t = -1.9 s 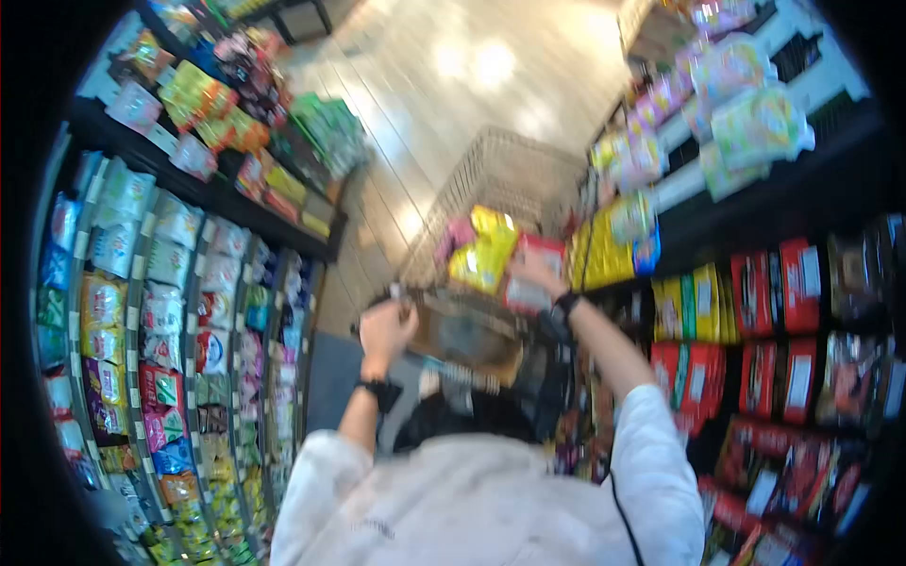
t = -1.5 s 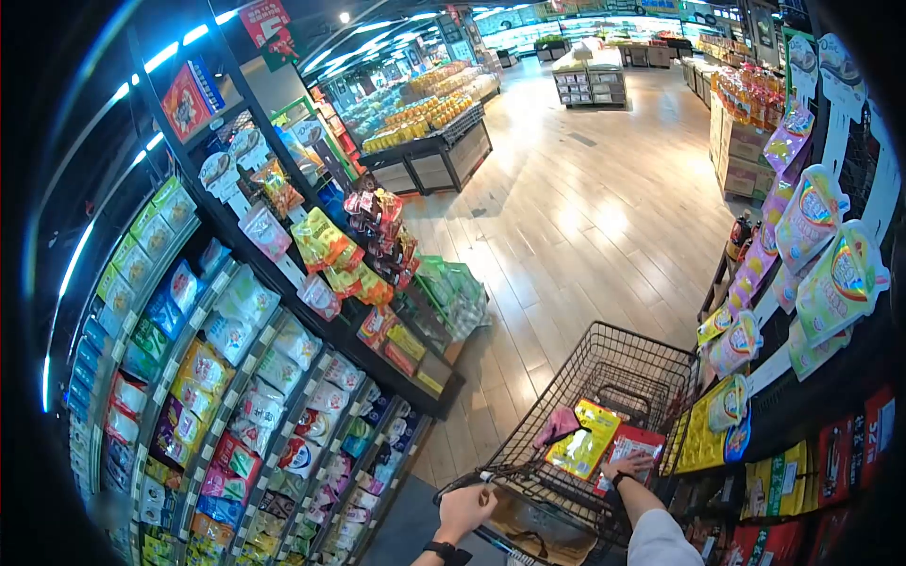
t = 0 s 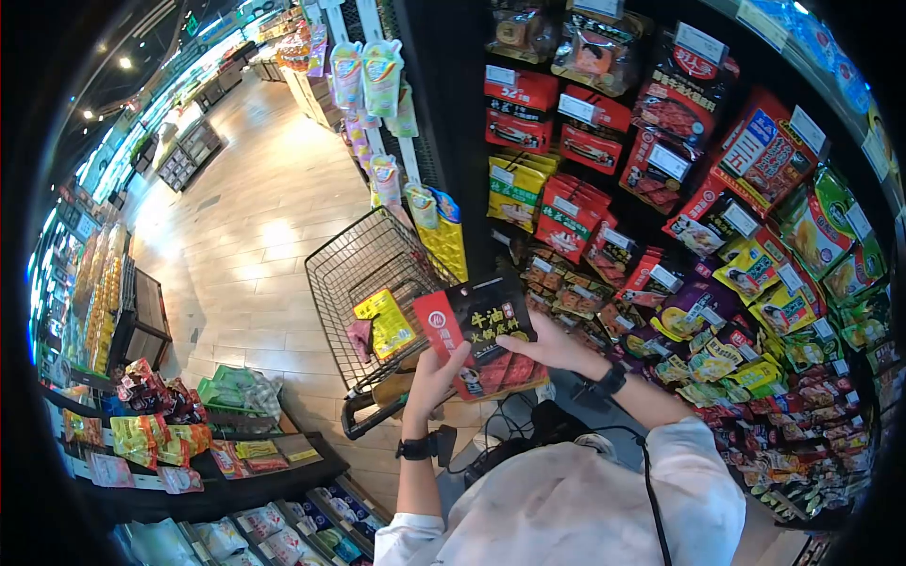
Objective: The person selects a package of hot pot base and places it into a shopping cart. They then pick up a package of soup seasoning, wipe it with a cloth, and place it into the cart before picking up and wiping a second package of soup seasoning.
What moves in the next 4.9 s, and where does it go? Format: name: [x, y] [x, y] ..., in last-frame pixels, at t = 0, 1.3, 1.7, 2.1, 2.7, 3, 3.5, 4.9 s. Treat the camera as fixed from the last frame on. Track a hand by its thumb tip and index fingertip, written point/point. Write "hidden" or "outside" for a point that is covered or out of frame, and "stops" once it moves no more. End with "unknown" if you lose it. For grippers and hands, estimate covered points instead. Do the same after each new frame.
black wire shopping cart: [379, 311] [464, 274] [441, 281] [422, 290] [404, 297] [405, 298] [400, 295] [409, 298]
black and red hot pot base packet: [481, 337] [672, 195] [675, 193] [671, 189] [669, 186] [647, 169] [647, 174] [646, 181]
left hand: [467, 349]/[468, 349] [525, 279]/[520, 286] [510, 293]/[501, 300] [500, 320]/[490, 324] [497, 361]/[466, 337] [491, 362]/[469, 341] [490, 360]/[467, 339] [485, 352]/[468, 341]
right hand: [500, 344]/[492, 317] [669, 211]/[670, 200] [673, 214]/[676, 202] [671, 206]/[674, 196] [666, 192]/[683, 192] [657, 181]/[690, 175] [661, 177]/[667, 166] [659, 180]/[665, 170]

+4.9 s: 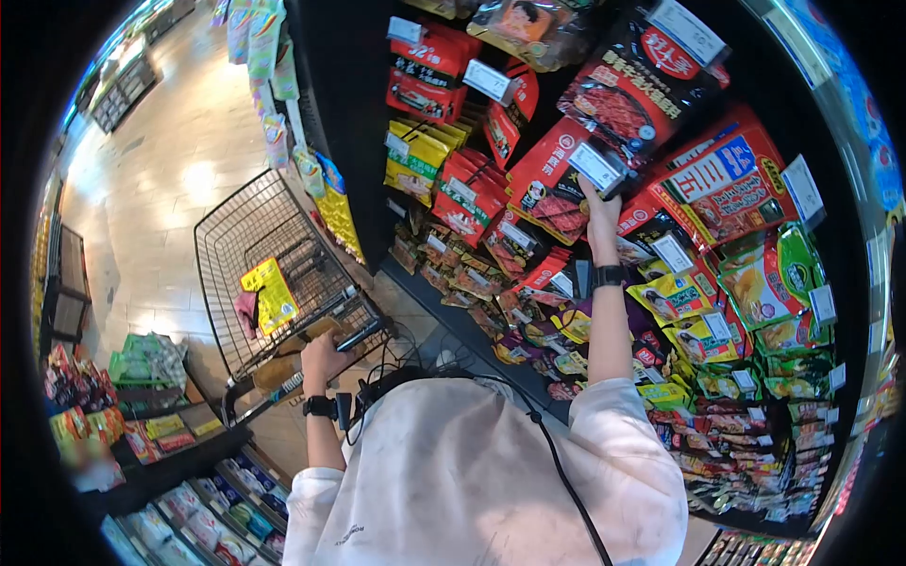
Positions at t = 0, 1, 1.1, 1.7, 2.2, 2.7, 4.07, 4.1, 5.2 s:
black wire shopping cart: [280, 283] [232, 328] [228, 335] [225, 337] [207, 327] [207, 329] [211, 313] [211, 313] [285, 275]
red and yellow 45° hot pot base packet: [269, 296] [269, 296] [269, 296] [269, 296] [268, 294] [273, 283] [312, 315] [318, 316] [494, 138]
left hand: [354, 351]/[339, 336] [292, 390]/[269, 369] [291, 390]/[270, 368] [289, 388]/[267, 366] [282, 384]/[260, 361] [281, 383]/[259, 359] [296, 322]/[257, 287] [303, 320]/[266, 286] [366, 344]/[351, 328]
right hand: [583, 181]/[593, 169] [537, 220]/[582, 202] [511, 218]/[555, 195] [241, 289]/[244, 293] [270, 321]/[276, 276] [281, 306]/[277, 270] [316, 337]/[307, 317] [319, 340]/[310, 317] [506, 157]/[507, 147]

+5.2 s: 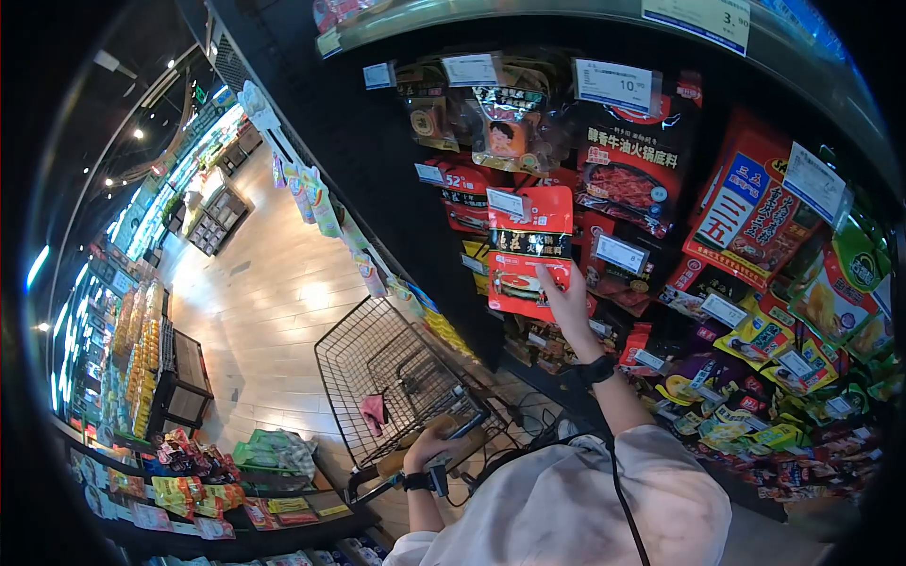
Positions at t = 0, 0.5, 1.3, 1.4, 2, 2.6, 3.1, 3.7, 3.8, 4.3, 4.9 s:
black wire shopping cart: [394, 389] [400, 387] [401, 390] [401, 389] [400, 385] [407, 387] [409, 387] [408, 386] [403, 388] [376, 393] [350, 417]
red and yellow 45° hot pot base packet: [531, 250] [530, 249] [525, 251] [526, 251] [527, 253] [523, 251] [526, 252] [527, 246] [532, 237] [546, 217] [546, 217]
left hand: [465, 441]/[455, 429] [464, 443]/[451, 427] [462, 442]/[454, 430] [463, 442]/[454, 429] [463, 441]/[449, 428] [465, 443]/[456, 432] [467, 439]/[461, 429] [463, 443]/[455, 433] [461, 444]/[452, 433] [438, 451]/[418, 437] [391, 454]/[392, 463]
right hand: [542, 267]/[544, 255] [541, 265]/[543, 255] [535, 265]/[537, 254] [535, 263]/[538, 253] [539, 266]/[541, 255] [535, 263]/[539, 252] [538, 266]/[543, 255] [538, 257]/[547, 245] [542, 249]/[549, 240] [523, 321]/[524, 307] [546, 464]/[557, 462]

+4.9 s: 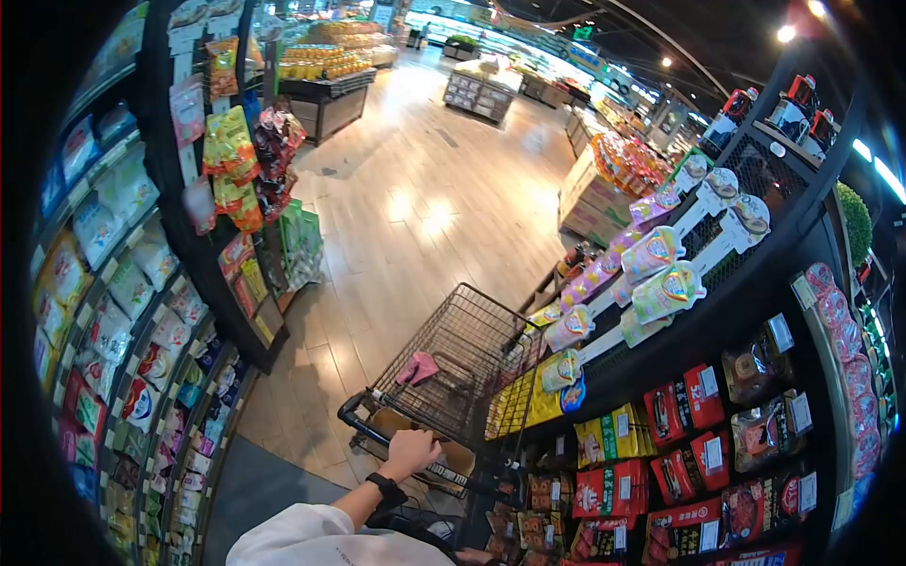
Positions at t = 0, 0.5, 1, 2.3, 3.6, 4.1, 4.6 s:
black wire shopping cart: [453, 382] [454, 384] [455, 391] [455, 458] [410, 565] outside outside
left hand: [439, 444]/[424, 444] [441, 444]/[425, 448] [442, 457]/[421, 459] [431, 552]/[422, 541] outside outside outside
right hand: [449, 549]/[452, 556] [436, 559]/outside [442, 562]/[438, 565] outside outside outside outside

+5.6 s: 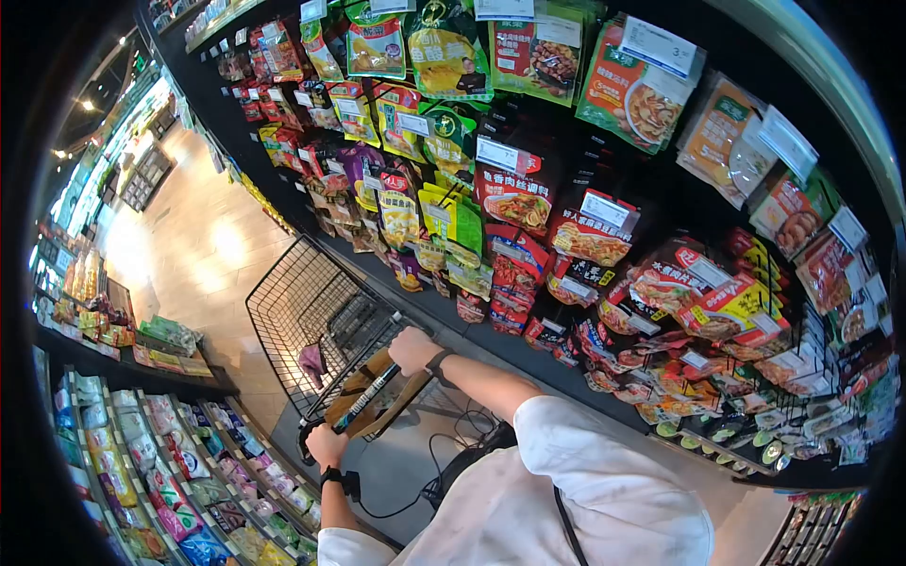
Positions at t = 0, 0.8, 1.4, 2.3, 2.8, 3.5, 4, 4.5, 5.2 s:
black wire shopping cart: [328, 337] [342, 324] stops
green and orange soup seasoning packet: [637, 88] [637, 88] [637, 88] [607, 96] [264, 452] [229, 458] [234, 450] [207, 460] [206, 494]
pink cloth with black trim: [313, 364] [313, 364] [313, 364] [313, 364] [313, 364] [313, 364] [323, 344] [283, 319] [227, 414]
left hand: [338, 433]/[331, 434] [336, 416]/[328, 417] [341, 415]/[334, 409] [341, 421]/[319, 413] [290, 467]/[274, 445] [224, 479]/[224, 458] [233, 474]/[234, 455] [206, 485]/[208, 459] [202, 526]/[196, 491]
right hand: [410, 367]/[409, 358] [625, 163]/[643, 148] [626, 135]/[646, 106] [618, 137]/[629, 120] [301, 468]/[277, 456] [254, 316]/[255, 315] [326, 351]/[317, 343] [284, 314]/[287, 311] [232, 401]/[229, 386]

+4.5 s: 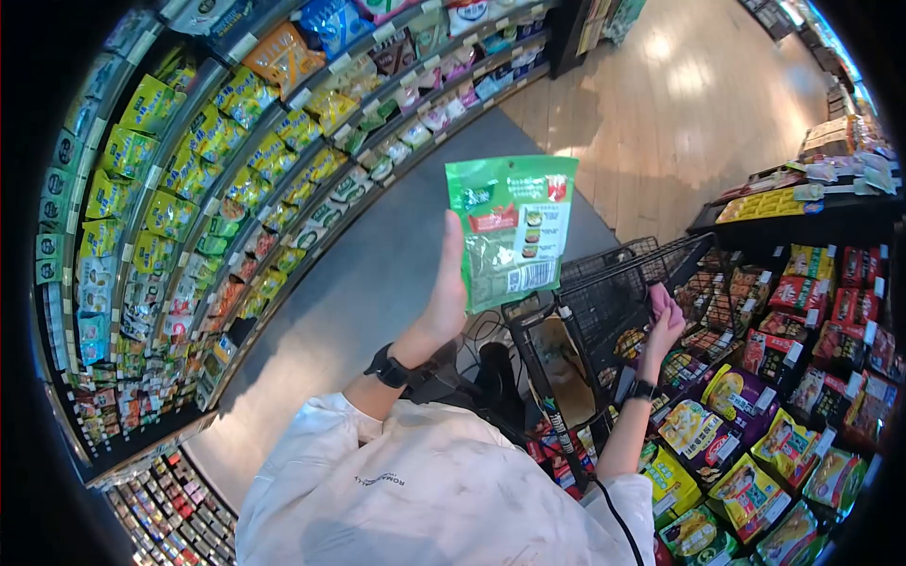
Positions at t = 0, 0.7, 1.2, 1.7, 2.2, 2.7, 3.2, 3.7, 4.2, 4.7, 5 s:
green and orange soup seasoning packet: [510, 231] [416, 324] [489, 467] outside outside outside outside outside outside outside outside
pink cloth with black trim: [662, 304] [610, 411] [448, 499] outside outside outside outside outside outside outside outside
left hand: [447, 214]/[506, 203] [328, 269]/[434, 280] [359, 420]/[499, 414] outside outside outside outside outside outside outside outside/[575, 565]
right hand: [668, 306]/[668, 303] [614, 427]/[638, 420] [433, 479]/[432, 480] outside outside outside outside outside outside outside outside

